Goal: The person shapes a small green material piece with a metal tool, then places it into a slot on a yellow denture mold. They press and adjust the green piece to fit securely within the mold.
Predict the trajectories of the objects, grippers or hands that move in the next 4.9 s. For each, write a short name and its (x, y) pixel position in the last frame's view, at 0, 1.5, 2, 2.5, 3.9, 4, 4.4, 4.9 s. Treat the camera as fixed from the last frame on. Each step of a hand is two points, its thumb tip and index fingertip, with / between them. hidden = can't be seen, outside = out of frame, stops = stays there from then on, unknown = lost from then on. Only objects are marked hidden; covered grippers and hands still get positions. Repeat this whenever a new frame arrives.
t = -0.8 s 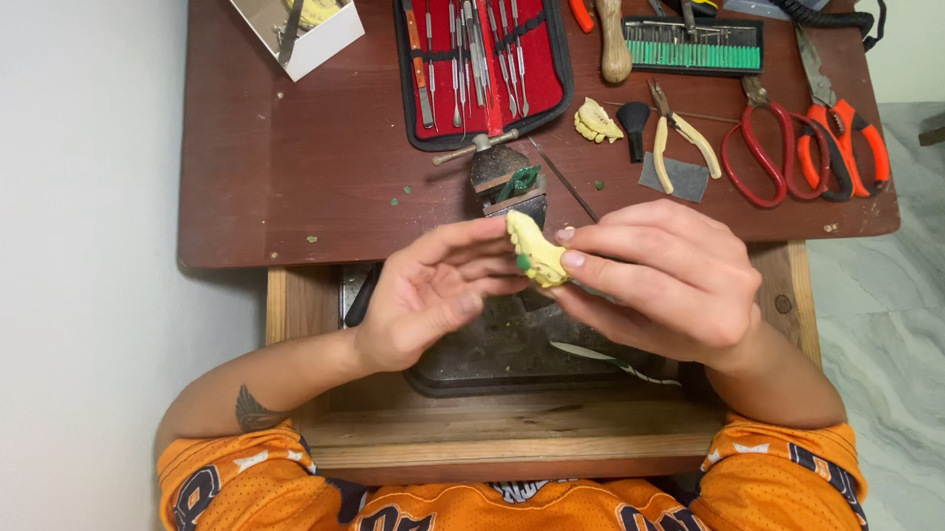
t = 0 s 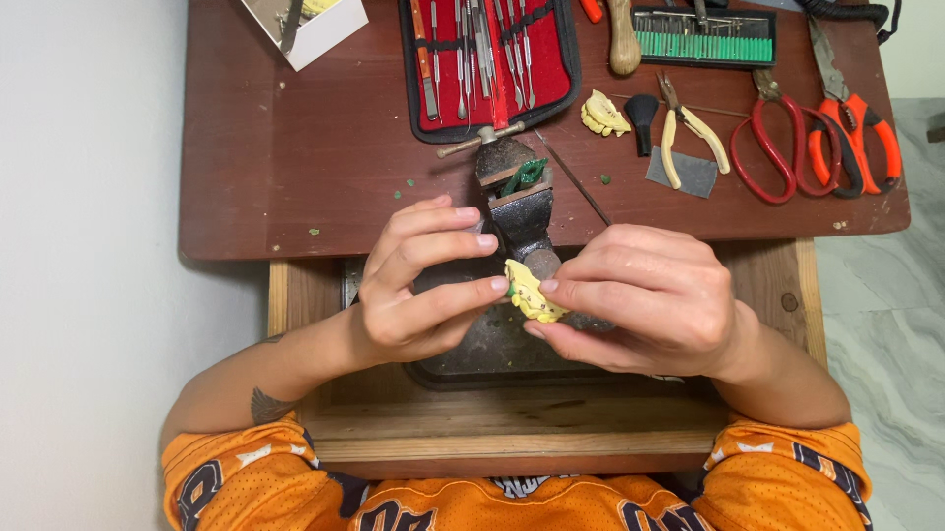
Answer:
yellow denture mold: (533, 294) (530, 300) (529, 294) (528, 304) (510, 278) (511, 278) (519, 283) (520, 288)
small green wax piece: (509, 291) (507, 303) (514, 311) (528, 324) (539, 306) stops
left hand: (491, 289)/(502, 280) (508, 304)/(505, 286) (521, 316)/(502, 304) (520, 340)/(510, 297) (524, 324)/(490, 284) (524, 325)/(490, 286) (530, 348)/(497, 285) (513, 354)/(500, 274)
right hand: (527, 323)/(546, 292) (530, 327)/(549, 299) (545, 293)/(535, 270) (555, 293)/(531, 275) (545, 316)/(604, 296) (543, 319)/(600, 299) (544, 317)/(600, 301) (537, 318)/(561, 291)

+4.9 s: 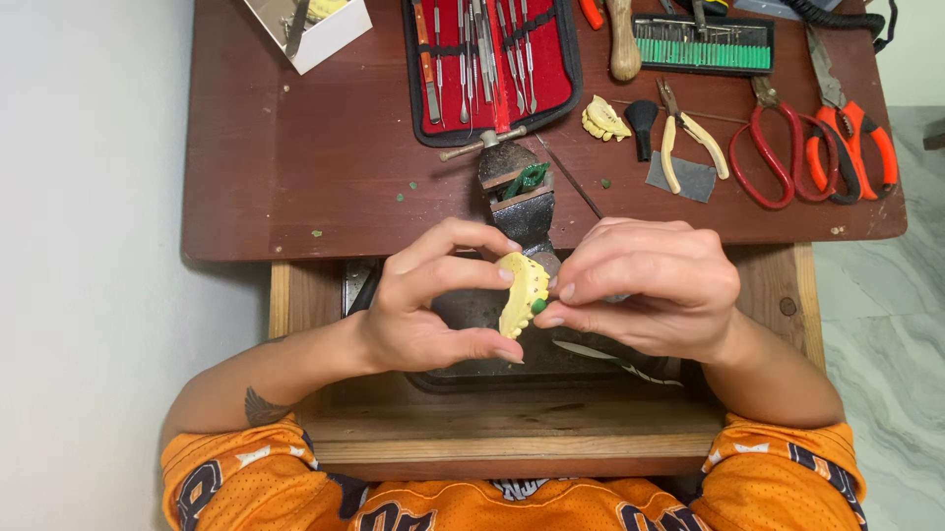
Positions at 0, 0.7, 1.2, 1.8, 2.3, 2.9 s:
small green wax piece: (539, 305) (536, 304) (535, 306) (535, 316) (534, 324) (527, 327)
left hand: (516, 356)/(503, 276) (510, 355)/(501, 274) (519, 362)/(494, 284) (526, 349)/(491, 301) (502, 365)/(510, 289) (488, 334)/(523, 292)
right hand: (540, 320)/(564, 294) (549, 314)/(543, 298) (552, 312)/(545, 297) (554, 316)/(542, 304) (546, 329)/(544, 313) (530, 336)/(551, 305)

